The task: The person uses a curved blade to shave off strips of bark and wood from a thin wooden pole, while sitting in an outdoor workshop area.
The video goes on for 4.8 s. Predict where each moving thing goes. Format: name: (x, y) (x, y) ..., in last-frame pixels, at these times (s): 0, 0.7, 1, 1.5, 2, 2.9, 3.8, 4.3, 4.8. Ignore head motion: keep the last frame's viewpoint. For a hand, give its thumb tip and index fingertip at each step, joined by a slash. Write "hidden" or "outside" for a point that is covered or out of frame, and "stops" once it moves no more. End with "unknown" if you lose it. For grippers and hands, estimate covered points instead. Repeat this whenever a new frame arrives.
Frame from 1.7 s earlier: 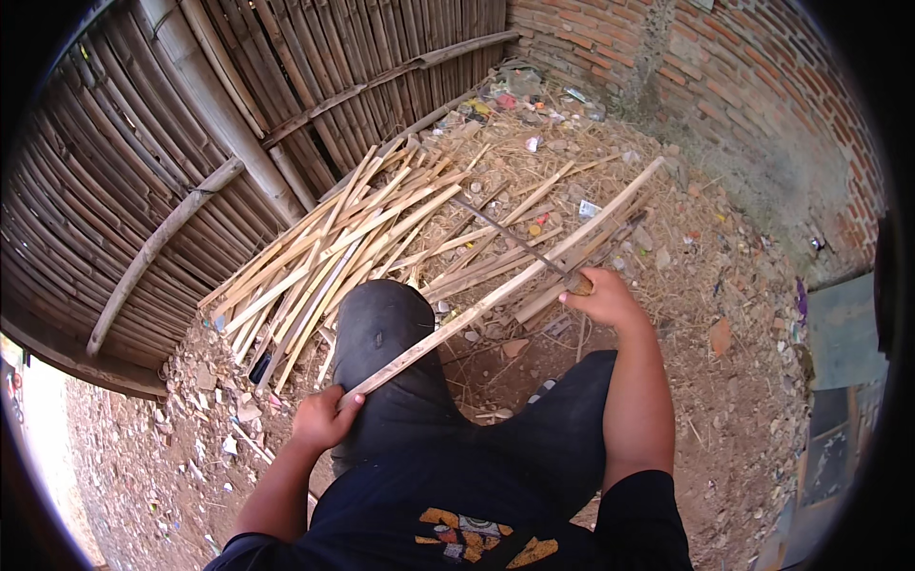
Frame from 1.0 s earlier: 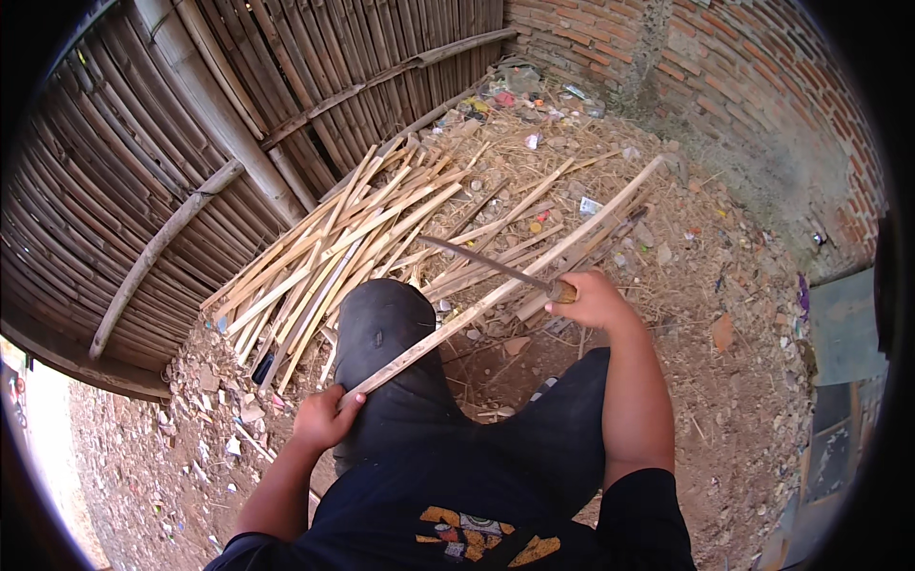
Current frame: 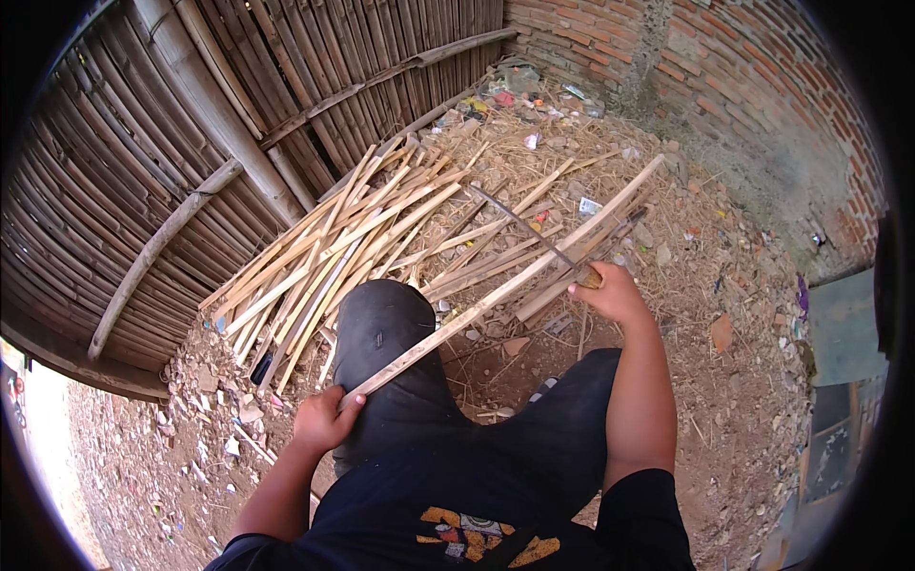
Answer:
curved blade with wooden handle: (536, 236) (546, 233) (495, 268) (520, 235) (523, 236) (516, 248) (487, 273) (517, 250) (529, 236)
right hand: (570, 291)/(579, 278) (574, 290)/(586, 276) (545, 310)/(556, 287) (560, 291)/(570, 272) (561, 293)/(571, 276) (559, 300)/(570, 277) (544, 312)/(552, 287) (556, 301)/(565, 281) (566, 293)/(574, 277)

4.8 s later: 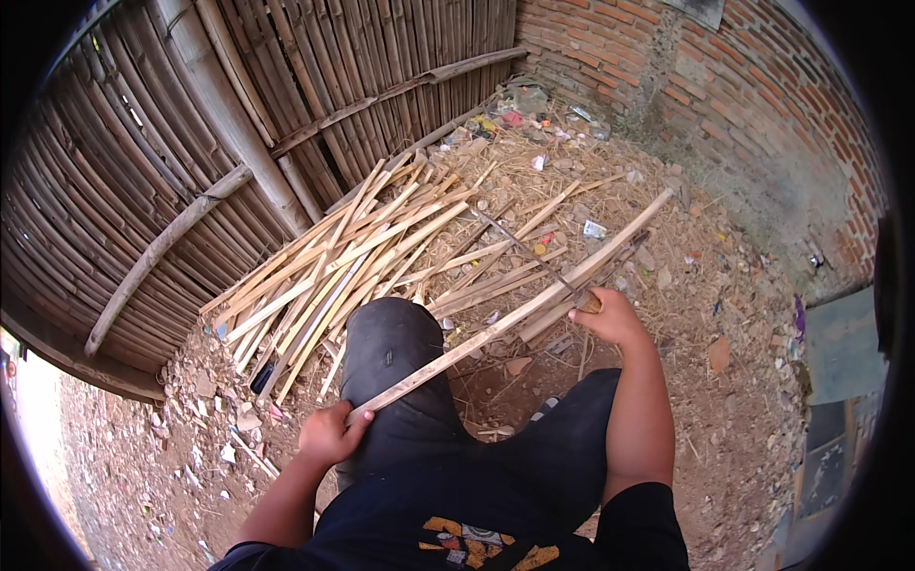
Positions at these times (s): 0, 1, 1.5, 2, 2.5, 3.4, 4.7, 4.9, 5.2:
curved blade with wooden handle: (538, 260) (534, 268) (520, 274) (514, 280) (512, 282) (496, 296) (499, 291) (534, 261) (497, 293)
right hand: (571, 316)/(580, 300) (569, 321)/(577, 302) (565, 326)/(574, 305) (559, 331)/(567, 311) (557, 332)/(567, 313) (555, 336)/(562, 310) (554, 330)/(562, 311) (567, 318)/(576, 302) (551, 333)/(559, 312)

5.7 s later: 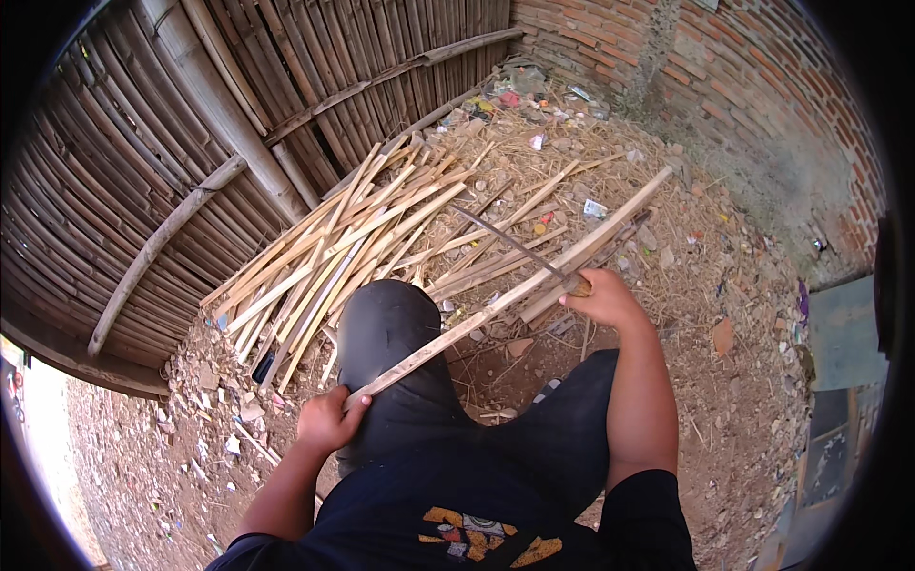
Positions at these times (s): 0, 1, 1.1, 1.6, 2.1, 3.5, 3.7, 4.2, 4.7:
curved blade with wooden handle: (522, 248) (516, 255) (517, 256) (521, 251) (520, 251) (504, 265) (537, 236) (528, 250) (528, 247)

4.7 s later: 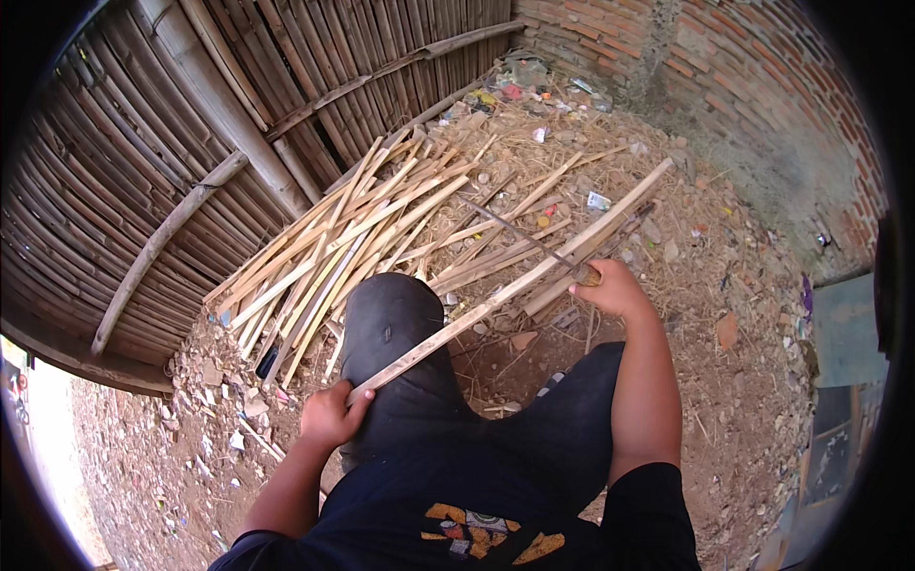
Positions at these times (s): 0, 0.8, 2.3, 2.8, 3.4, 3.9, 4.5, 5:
curved blade with wooden handle: (530, 240) (529, 242) (504, 259) (535, 233) (521, 246) stops

